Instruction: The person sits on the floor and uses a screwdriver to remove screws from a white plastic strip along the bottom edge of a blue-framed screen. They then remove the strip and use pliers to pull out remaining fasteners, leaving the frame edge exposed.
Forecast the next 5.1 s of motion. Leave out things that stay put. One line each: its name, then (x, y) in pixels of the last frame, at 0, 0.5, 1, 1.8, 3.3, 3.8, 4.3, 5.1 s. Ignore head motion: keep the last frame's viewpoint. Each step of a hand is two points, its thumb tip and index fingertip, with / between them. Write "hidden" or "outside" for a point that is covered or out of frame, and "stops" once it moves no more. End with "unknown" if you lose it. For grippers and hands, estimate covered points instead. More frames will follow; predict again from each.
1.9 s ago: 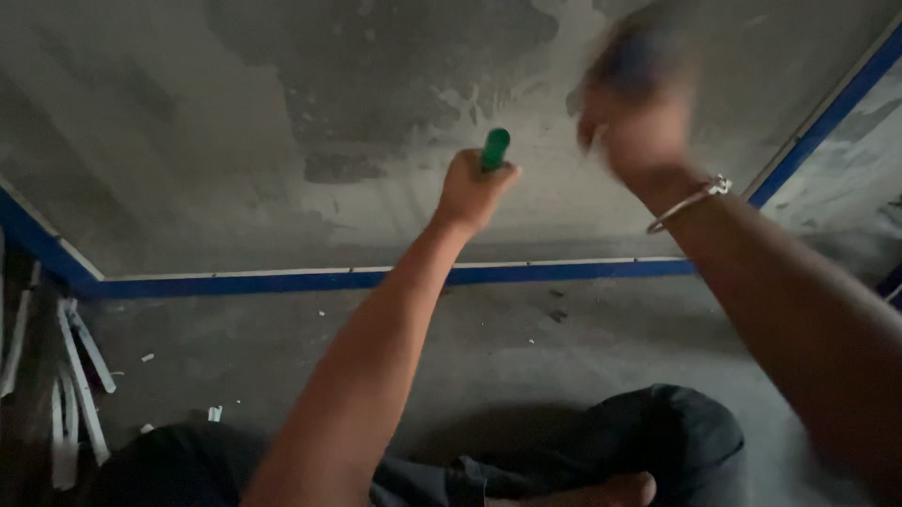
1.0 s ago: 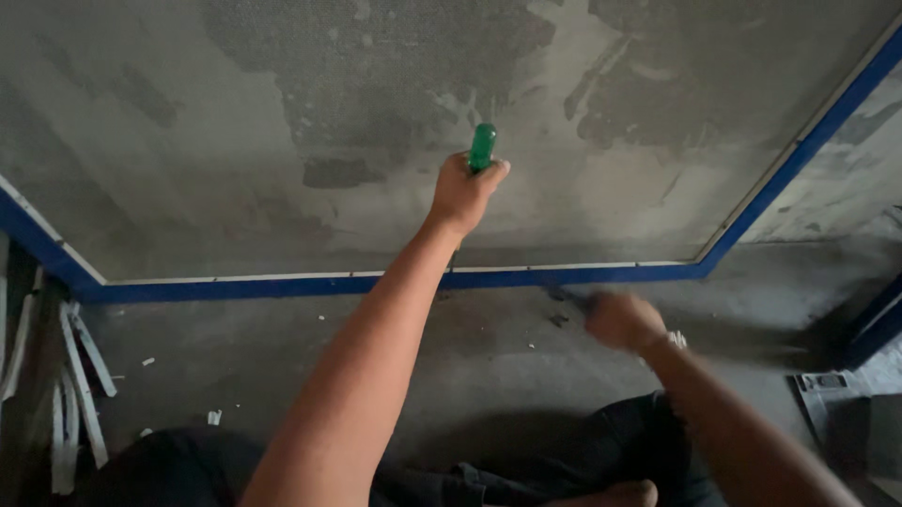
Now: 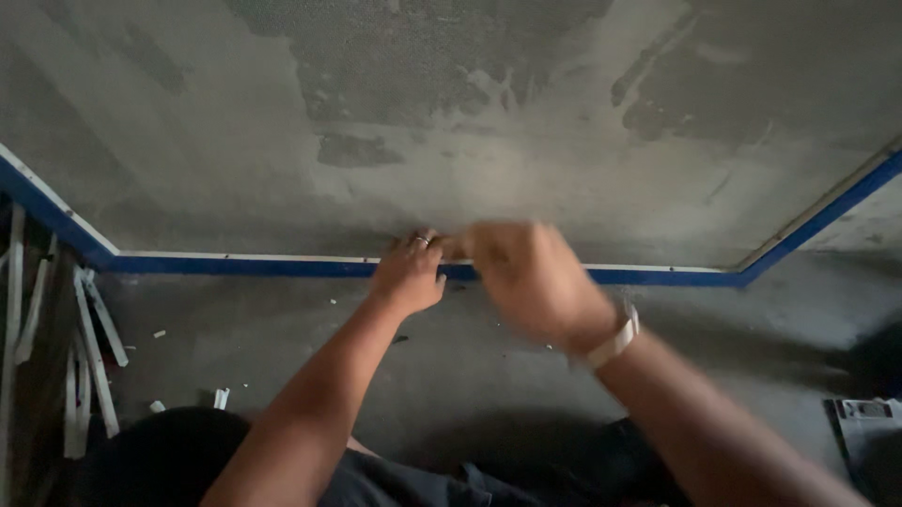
green-handled screwdriver with yellow shaft: (476, 253) (487, 366) (588, 293) (574, 293) (568, 274) (551, 256) (542, 271) (553, 270)
left hand: (442, 277)/(445, 236) (436, 285)/(445, 239) (446, 277)/(449, 245) (460, 252)/(454, 244) (357, 256)/(320, 243) (360, 257)/(336, 261) (359, 255)/(328, 248) (330, 249)/(274, 238)
right hand: (483, 252)/(465, 257) (478, 451)/(460, 425) (634, 327)/(616, 304) (616, 318)/(603, 303) (600, 293)/(584, 272) (580, 268)/(556, 246) (563, 287)/(547, 269) (585, 292)/(568, 267)

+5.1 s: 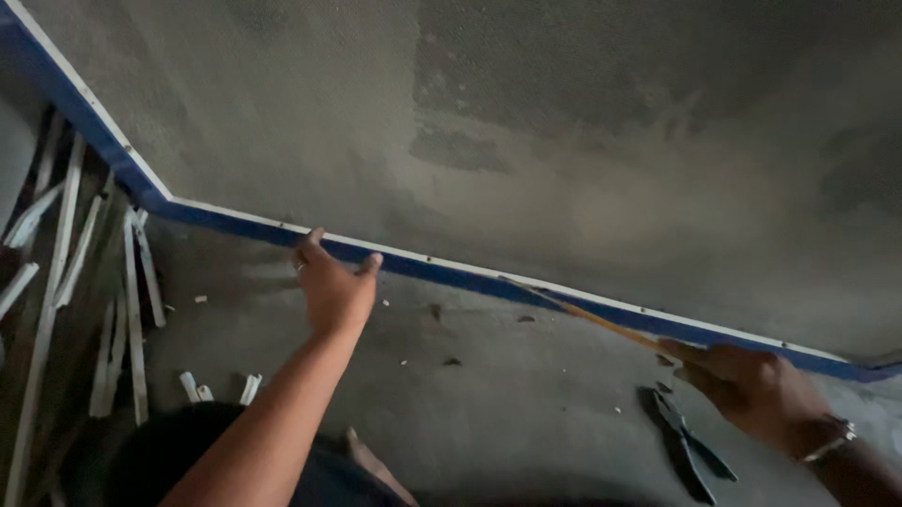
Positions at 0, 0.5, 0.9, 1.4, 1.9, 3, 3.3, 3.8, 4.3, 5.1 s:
green-handled screwdriver with yellow shaft: (637, 338) (649, 340) (646, 345) (598, 359) (591, 356) (584, 321) (583, 308) (591, 306) (547, 301) (550, 301)
blue-framed mesh screen: (514, 110) (514, 110) (514, 110) (514, 110) (514, 110) (514, 110) (514, 110) (514, 110) (514, 110) (489, 97)
left hand: (377, 254)/(316, 229) (397, 263)/(301, 232) (403, 261)/(307, 228) (400, 259)/(307, 228) (400, 260)/(309, 229) (400, 265)/(312, 233) (400, 263)/(310, 231) (401, 262)/(313, 231) (398, 254)/(312, 226) (171, 187)/(99, 164)
right hand: (675, 377)/(658, 340) (687, 382)/(669, 338) (675, 378)/(666, 361) (636, 401)/(628, 371) (623, 385)/(607, 352) (624, 350)/(610, 324) (622, 333)/(601, 303) (619, 335)/(601, 307) (584, 331)/(567, 301) (588, 333)/(575, 300)

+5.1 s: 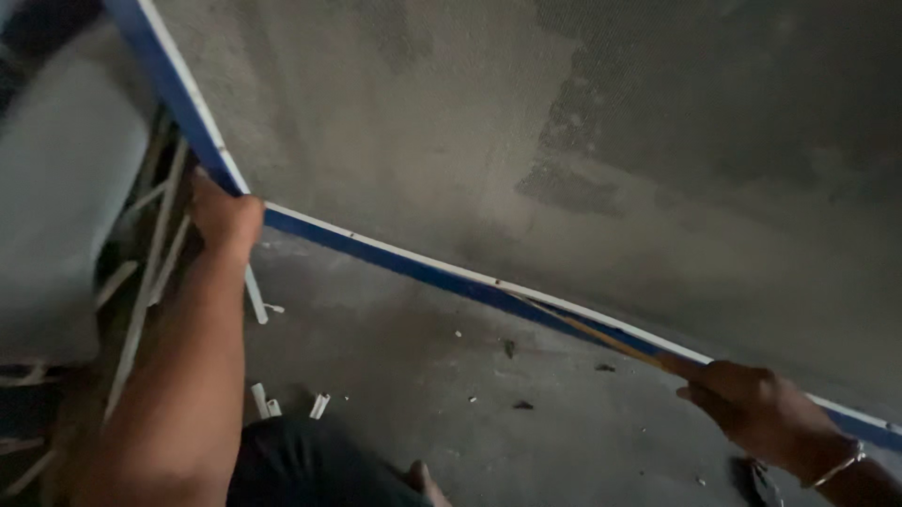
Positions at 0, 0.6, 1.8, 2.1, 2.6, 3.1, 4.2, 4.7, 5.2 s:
green-handled screwdriver with yellow shaft: (637, 355) (574, 318) (447, 290) (403, 232) (685, 410) (704, 435) (616, 373) (553, 337) (512, 321)
blue-framed mesh screen: (592, 127) (576, 139) (564, 126) (569, 142) (684, 192) (737, 199) (716, 197) (715, 179) (712, 177)
left hand: (252, 194)/(188, 165) (256, 204)/(206, 161) (280, 199)/(240, 168) (291, 195)/(249, 161) (362, 284)/(329, 266) (391, 276)/(316, 256) (368, 280)/(316, 237) (369, 273)/(324, 226) (366, 270)/(328, 230)
right hand: (683, 400)/(667, 358) (608, 351)/(602, 331) (486, 320)/(470, 287) (438, 280)/(427, 240) (724, 461)/(717, 414) (751, 490)/(738, 444) (666, 407)/(653, 382) (589, 369)/(574, 336) (551, 343)/(562, 339)

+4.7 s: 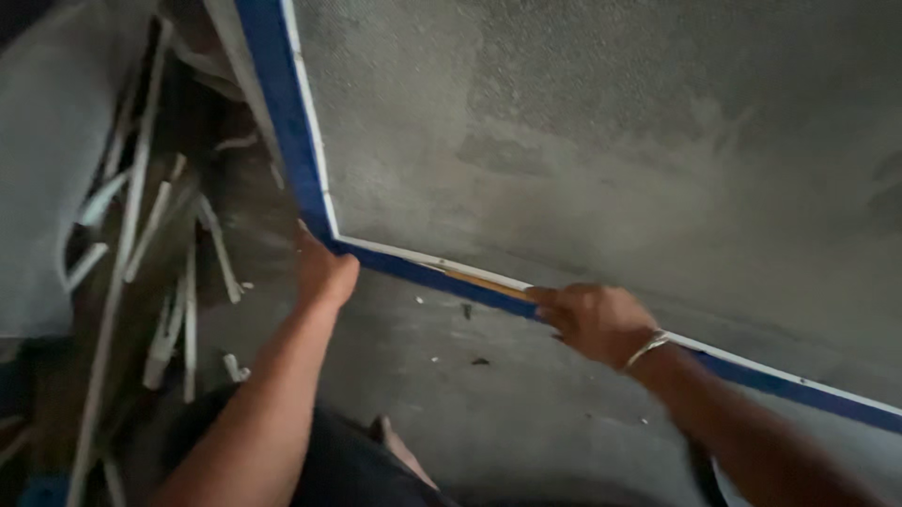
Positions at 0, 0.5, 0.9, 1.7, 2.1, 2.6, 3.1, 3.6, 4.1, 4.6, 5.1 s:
green-handled screwdriver with yellow shaft: (514, 293) (470, 269) (485, 293) (439, 266) (526, 330) (558, 356) (518, 335) (522, 331) (522, 331) (503, 325) (503, 325)
long white plastic strip with screw holes: (676, 339) (676, 339) (676, 339) (676, 339) (676, 339) (653, 329) (648, 323) (650, 321) (655, 322) (653, 322) (623, 308)
blue-framed mesh screen: (641, 134) (638, 132) (626, 126) (656, 138) (710, 142) (682, 138) (682, 138) (682, 138) (682, 138) (682, 138) (630, 117)
left hand: (343, 245)/(296, 203) (339, 243)/(301, 207) (341, 247)/(297, 205) (345, 228)/(298, 201) (369, 248)/(336, 229) (442, 248)/(444, 258) (442, 244)/(443, 251) (444, 242)/(447, 251) (443, 242)/(448, 255) (404, 248)/(366, 222) (399, 237)/(360, 222)
right hand: (547, 319)/(534, 291) (501, 286)/(514, 285) (516, 322)/(504, 295) (454, 288)/(460, 275) (562, 376)/(555, 344) (592, 390)/(596, 375) (556, 353)/(554, 339) (557, 350)/(555, 340) (564, 357)/(551, 348) (527, 355)/(534, 319) (470, 256)/(490, 245)

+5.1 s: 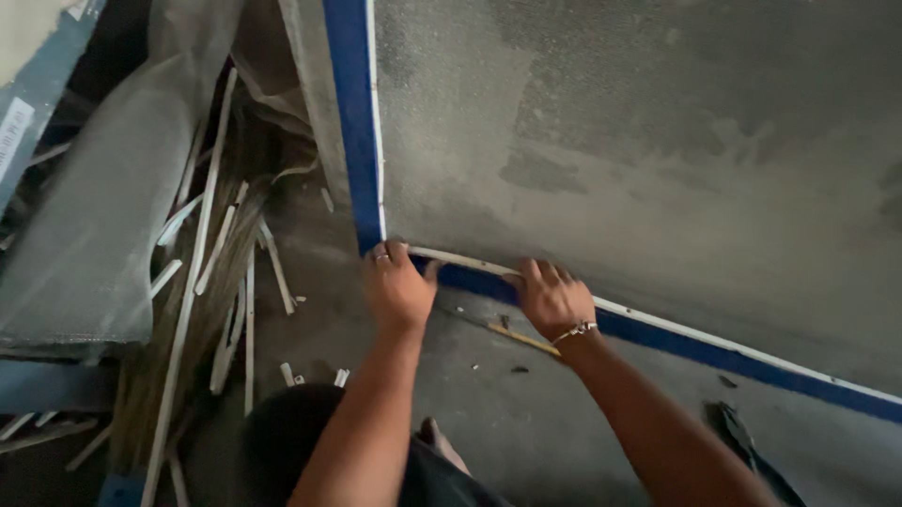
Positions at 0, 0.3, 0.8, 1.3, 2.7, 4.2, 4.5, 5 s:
green-handled screwdriver with yellow shaft: (536, 344) (536, 344) (536, 344) (536, 344) (867, 393) (456, 368) (447, 372) (458, 359)
long white plastic strip with screw holes: (662, 325) (658, 320) (645, 307) (697, 339) (462, 266) (463, 237) stops
blue-framed mesh screen: (662, 141) (649, 139) (642, 128) (690, 157) (523, 129) stops
left hand: (437, 260)/(400, 246) (440, 257)/(386, 243) (463, 259)/(373, 248) (452, 272)/(384, 253) (391, 242)/(364, 231) (467, 259)/(464, 241) stops
right hand: (507, 277)/(525, 266) (507, 277)/(525, 272) (482, 262)/(490, 260) (560, 288)/(552, 272) (768, 411)/(779, 402) (409, 388)/(404, 392) (402, 387)/(398, 389) (429, 362)/(417, 372)

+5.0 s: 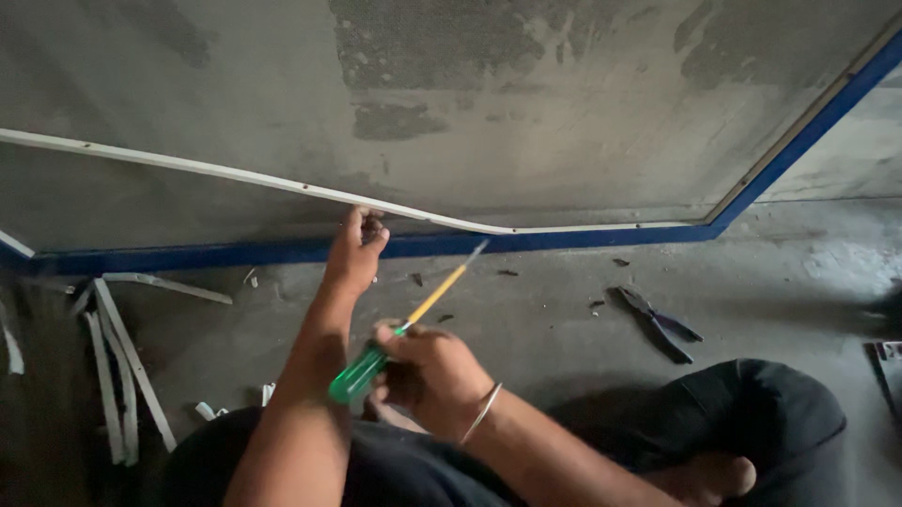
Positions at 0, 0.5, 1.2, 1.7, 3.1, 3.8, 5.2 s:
green-handled screwdriver with yellow shaft: (416, 315) (405, 283) (374, 232) (378, 234) (491, 231) (517, 223) (566, 227)
blue-framed mesh screen: (402, 85) (402, 85) (402, 85) (420, 93) (443, 83) (456, 71) (466, 70)
left hand: (390, 227)/(382, 208) (385, 227)/(382, 211) (289, 206)/(312, 203) (333, 245)/(328, 234) (452, 247)/(436, 229) (482, 234)/(467, 220) (534, 235)/(513, 230)
right hand: (389, 325)/(381, 339) (369, 285)/(359, 297) (403, 238)/(398, 247) (691, 210)/(730, 198) (692, 219)/(729, 208) (691, 219)/(729, 209) (714, 224)/(726, 210)

